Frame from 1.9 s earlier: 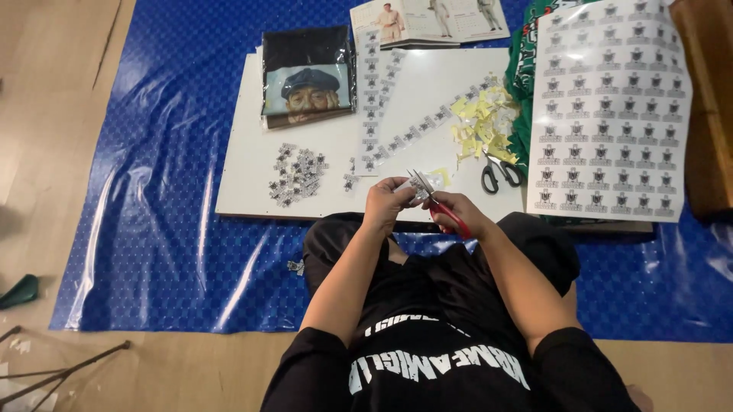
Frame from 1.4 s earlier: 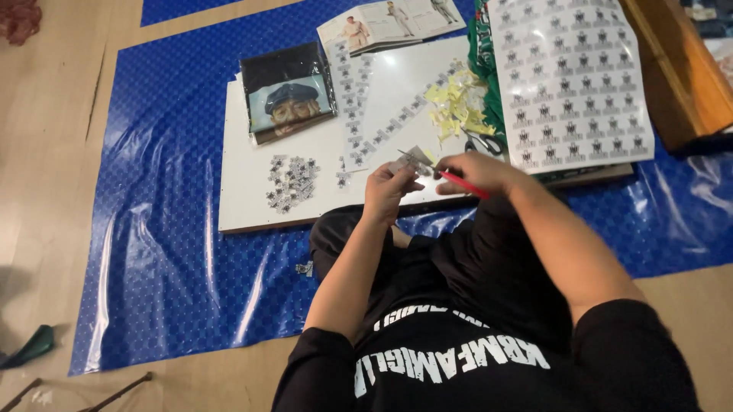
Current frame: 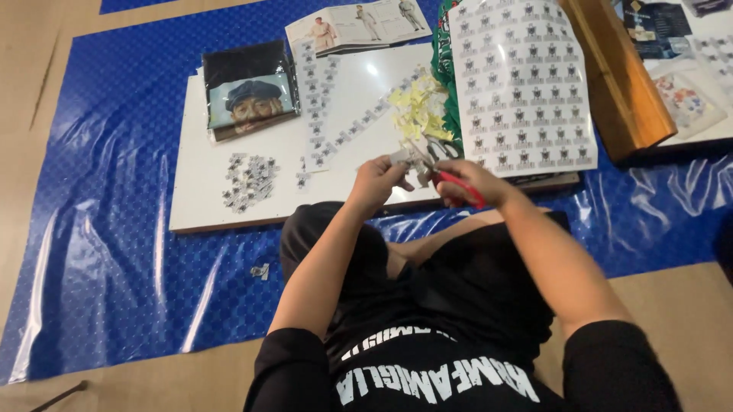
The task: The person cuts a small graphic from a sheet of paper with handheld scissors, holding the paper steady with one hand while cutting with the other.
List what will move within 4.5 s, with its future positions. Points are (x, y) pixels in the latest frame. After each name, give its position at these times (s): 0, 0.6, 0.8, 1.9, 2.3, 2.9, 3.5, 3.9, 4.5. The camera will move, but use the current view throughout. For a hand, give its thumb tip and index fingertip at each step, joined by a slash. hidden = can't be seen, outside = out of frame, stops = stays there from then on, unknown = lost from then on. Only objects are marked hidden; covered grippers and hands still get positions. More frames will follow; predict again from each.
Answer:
red-handled scissors: (440, 174) (428, 177) (423, 162) (418, 133) (423, 138) stops
small printed logo sticker: (408, 159) (403, 166) (399, 148) (399, 129) (407, 140) (405, 137) (409, 148) (410, 147) (409, 141)
left hand: (405, 167)/(408, 169) (407, 165)/(409, 166) (408, 153)/(406, 156) (402, 137)/(398, 144) (405, 150)/(405, 155) (406, 144)/(406, 150) (406, 154)/(405, 161) (407, 153)/(406, 161) (404, 146)/(405, 152)
right hand: (435, 188)/(427, 182) (422, 185)/(415, 166) (416, 170)/(413, 151) (415, 141)/(413, 143) (418, 148)/(419, 147) stops

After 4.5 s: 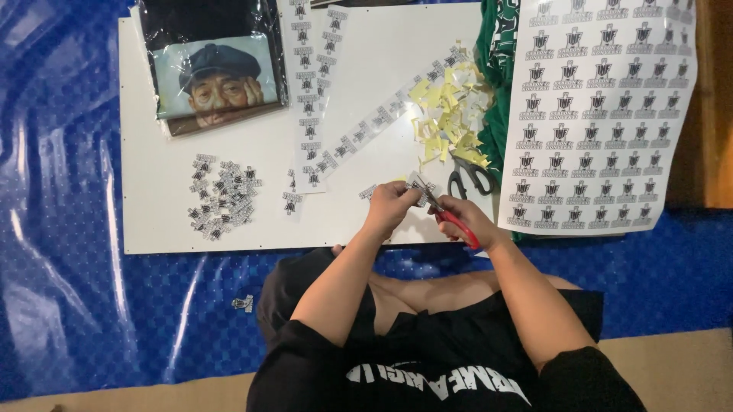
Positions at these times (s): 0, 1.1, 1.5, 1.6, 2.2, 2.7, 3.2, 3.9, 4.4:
small printed logo sticker: (423, 189) (421, 193) (422, 194) (422, 193) (428, 192) (431, 195) (436, 201) (439, 205) (441, 206)
left hand: (415, 196)/(415, 201) (423, 198)/(427, 201) (424, 199)/(426, 202) (424, 199)/(426, 202) (425, 195)/(424, 196) (429, 207)/(426, 211) (424, 201)/(423, 209) (425, 200)/(423, 213) (430, 200)/(422, 215)
right hand: (433, 229)/(434, 220) (438, 233)/(436, 224) (436, 234)/(437, 226) (437, 233)/(437, 226) (448, 224)/(423, 208) (444, 229)/(423, 212) (442, 228)/(426, 210) (447, 234)/(425, 211) (440, 230)/(431, 210)

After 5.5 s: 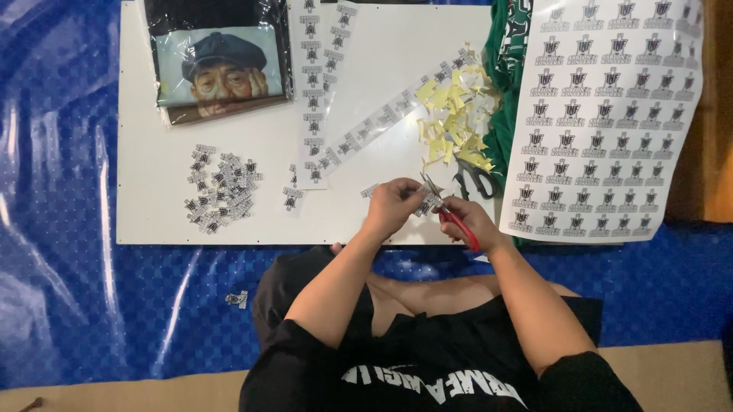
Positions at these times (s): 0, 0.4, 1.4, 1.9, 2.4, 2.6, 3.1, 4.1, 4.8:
left hand: (423, 196)/(422, 191) (409, 179)/(410, 170) (417, 192)/(416, 198) (415, 194)/(414, 200) (417, 194)/(416, 200) (417, 194)/(415, 200) (419, 196)/(417, 202) (424, 198)/(423, 204) (426, 201)/(424, 204)

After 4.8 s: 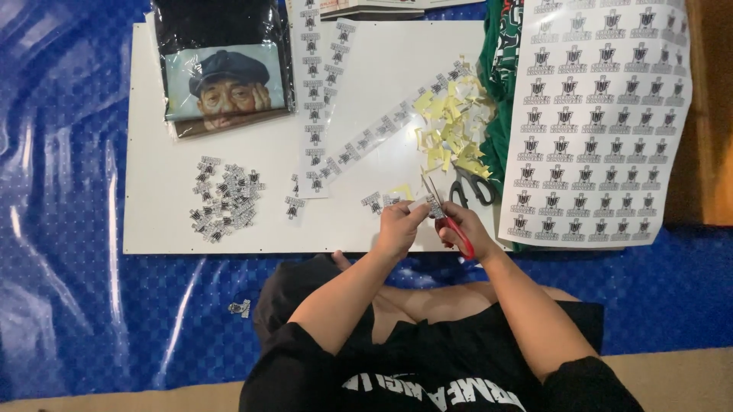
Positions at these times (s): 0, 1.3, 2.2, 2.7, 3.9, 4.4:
small printed logo sticker: (432, 207) (434, 209) (432, 210) (427, 214) (420, 205) (415, 201)

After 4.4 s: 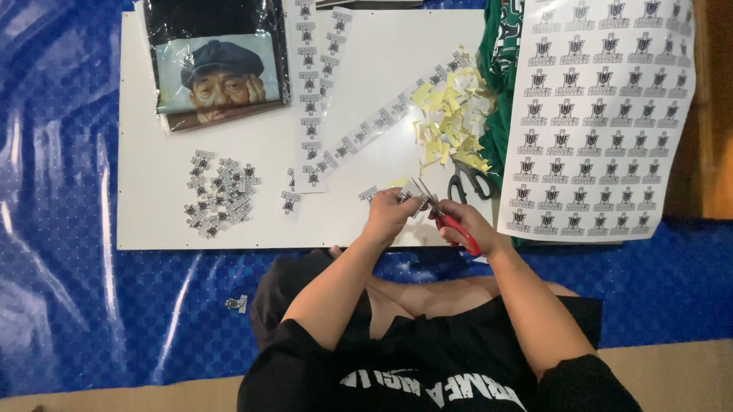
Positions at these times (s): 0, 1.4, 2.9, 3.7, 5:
small printed logo sticker: (412, 196) (412, 188) (415, 189) (416, 188) (418, 182)
left hand: (416, 202)/(415, 205) (416, 202)/(410, 213) (419, 202)/(411, 210) (421, 201)/(416, 208) (428, 193)/(428, 197)

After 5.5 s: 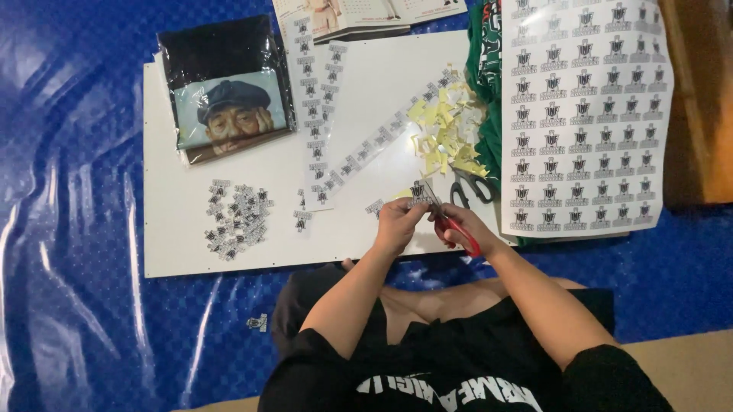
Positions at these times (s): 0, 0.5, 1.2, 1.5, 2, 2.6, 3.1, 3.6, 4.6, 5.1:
red-handled scissors: (443, 217) (445, 232) (451, 270) (438, 254) (430, 255) (430, 250) stops
small printed logo sticker: (419, 192) (419, 200) (424, 235) (415, 222) (406, 216) stops
left hand: (424, 205)/(423, 209) (426, 213)/(424, 215) (428, 256)/(429, 255) (420, 237)/(421, 238) (407, 232)/(410, 233) (408, 234)/(411, 234) (412, 235)/(414, 237) (409, 232)/(410, 238) (408, 234)/(399, 246) (410, 234)/(401, 249)
right hand: (442, 237)/(436, 227) (444, 257)/(437, 238) (451, 293)/(447, 275) (429, 269)/(430, 262) (427, 270)/(419, 264) (424, 270)/(423, 259) (425, 272)/(424, 259) (428, 270)/(425, 259) stops

